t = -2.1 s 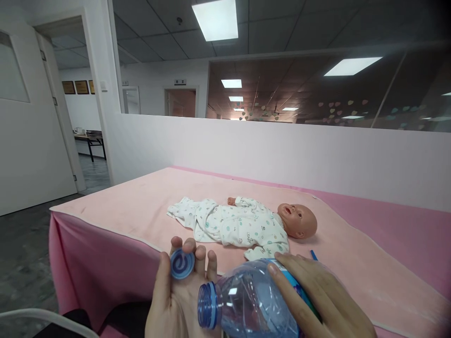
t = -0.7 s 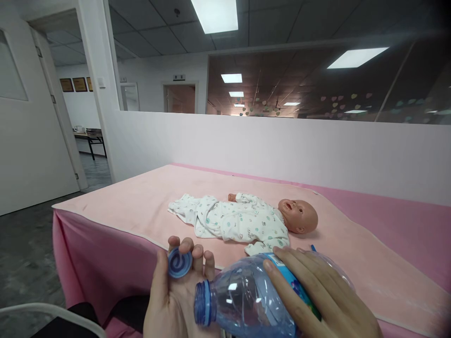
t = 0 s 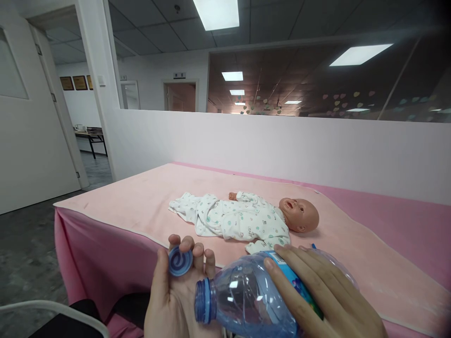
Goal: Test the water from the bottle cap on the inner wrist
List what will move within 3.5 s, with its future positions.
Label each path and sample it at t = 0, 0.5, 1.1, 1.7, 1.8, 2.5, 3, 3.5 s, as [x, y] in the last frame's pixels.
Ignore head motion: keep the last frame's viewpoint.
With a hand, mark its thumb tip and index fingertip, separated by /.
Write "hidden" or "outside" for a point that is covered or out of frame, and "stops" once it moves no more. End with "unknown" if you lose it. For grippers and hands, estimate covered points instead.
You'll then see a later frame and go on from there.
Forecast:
right hand: [280, 309]/[265, 267] [284, 305]/[265, 266] [276, 313]/[263, 267] [279, 314]/[261, 266] [280, 310]/[261, 266] [274, 318]/[261, 266] [276, 317]/[261, 265] [273, 321]/[261, 266]

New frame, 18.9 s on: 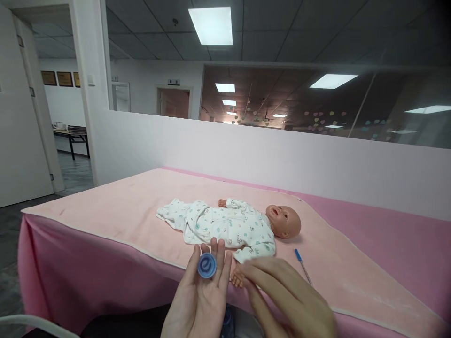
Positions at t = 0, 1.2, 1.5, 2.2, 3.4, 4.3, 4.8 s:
blue bottle cap: [206, 266] [210, 307] [215, 309] [223, 300] [223, 316] hidden hidden
left hand: [204, 251]/[207, 243] [198, 259]/[211, 242] [192, 258]/[207, 242] [194, 259]/[207, 243] [184, 256]/[187, 239] [172, 255]/[178, 234] [170, 255]/[176, 235]
right hand: [256, 294]/[239, 274] [227, 297]/[212, 300] [225, 316]/[215, 309] [229, 312]/[226, 297] [228, 326]/[222, 319] unknown

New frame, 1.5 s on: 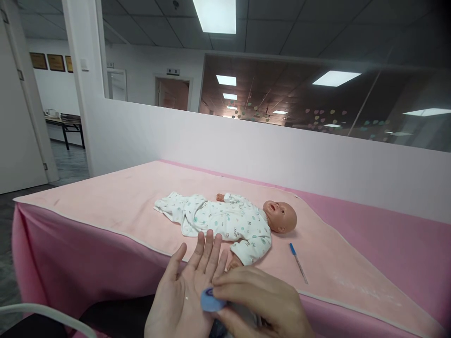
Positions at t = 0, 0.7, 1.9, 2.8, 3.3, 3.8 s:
blue bottle cap: [213, 300] [221, 290] [217, 304] hidden hidden hidden
left hand: [189, 250]/[204, 234] [191, 251]/[204, 235] [182, 248]/[184, 231] [169, 246]/[175, 226] stops
right hand: [222, 306]/[212, 299] [226, 302]/[224, 287] [222, 314]/[216, 307] unknown

